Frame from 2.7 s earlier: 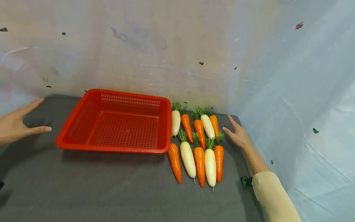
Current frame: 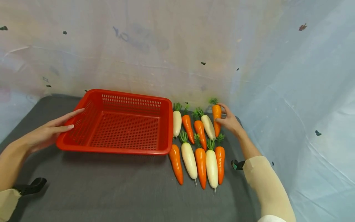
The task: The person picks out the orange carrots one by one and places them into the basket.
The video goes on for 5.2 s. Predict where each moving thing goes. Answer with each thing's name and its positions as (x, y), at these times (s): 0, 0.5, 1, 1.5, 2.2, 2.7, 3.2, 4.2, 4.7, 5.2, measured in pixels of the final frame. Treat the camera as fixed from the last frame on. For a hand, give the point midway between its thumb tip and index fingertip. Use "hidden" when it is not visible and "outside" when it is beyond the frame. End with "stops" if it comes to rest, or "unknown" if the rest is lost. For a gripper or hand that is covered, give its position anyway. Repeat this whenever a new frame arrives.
light orange carrot: (217, 118) (209, 117) (193, 116) (176, 115) (152, 114) (136, 117) (123, 119) (103, 123) (100, 128) (102, 129)
right hand: (214, 111) (205, 109) (190, 107) (172, 105) (147, 105) (131, 108) (117, 110) (98, 115) (97, 121) (103, 117)

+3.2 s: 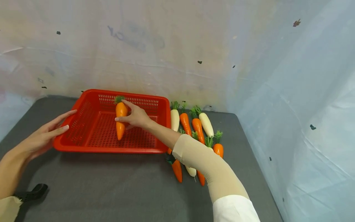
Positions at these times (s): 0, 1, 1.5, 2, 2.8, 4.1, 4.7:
light orange carrot: (121, 118) (101, 123) (98, 128) stops
right hand: (114, 110) (96, 116) (94, 121) (101, 117) (119, 118) (172, 125) (189, 127)

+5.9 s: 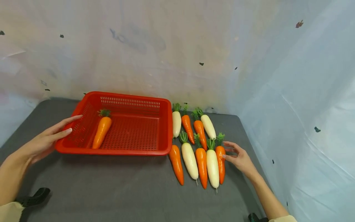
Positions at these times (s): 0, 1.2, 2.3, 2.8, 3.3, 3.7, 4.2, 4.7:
orange carrot: (221, 163) (225, 159) (215, 140) (203, 131) (182, 125) (171, 122) (152, 123) (139, 122)
right hand: (221, 150) (220, 150) (212, 131) (198, 122) (178, 117) (167, 112) (147, 114) (134, 113)

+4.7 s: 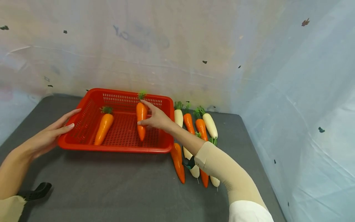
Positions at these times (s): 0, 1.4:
orange carrot: (141, 120) (117, 126)
right hand: (136, 111) (110, 119)

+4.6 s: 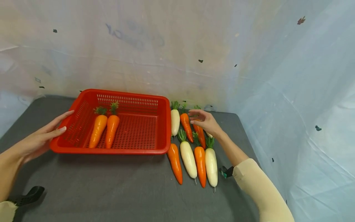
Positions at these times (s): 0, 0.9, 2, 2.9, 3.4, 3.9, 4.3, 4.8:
orange carrot: (200, 132) (197, 130) (196, 130) (194, 118) (190, 114) (178, 113) (165, 115) (149, 118)
right hand: (188, 116) (195, 124) (192, 124) (191, 110) (187, 105) (173, 103) (160, 105) (143, 109)

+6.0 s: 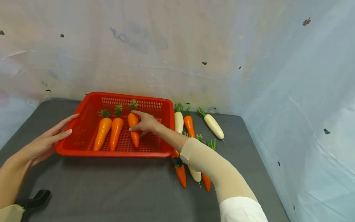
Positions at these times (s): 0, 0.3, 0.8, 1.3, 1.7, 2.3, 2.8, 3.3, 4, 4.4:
orange carrot: (134, 128) (129, 131) stops
right hand: (126, 120) (122, 123) (120, 125) (123, 123) (128, 116) (146, 105) (166, 104) (179, 110) (189, 118) (187, 121)

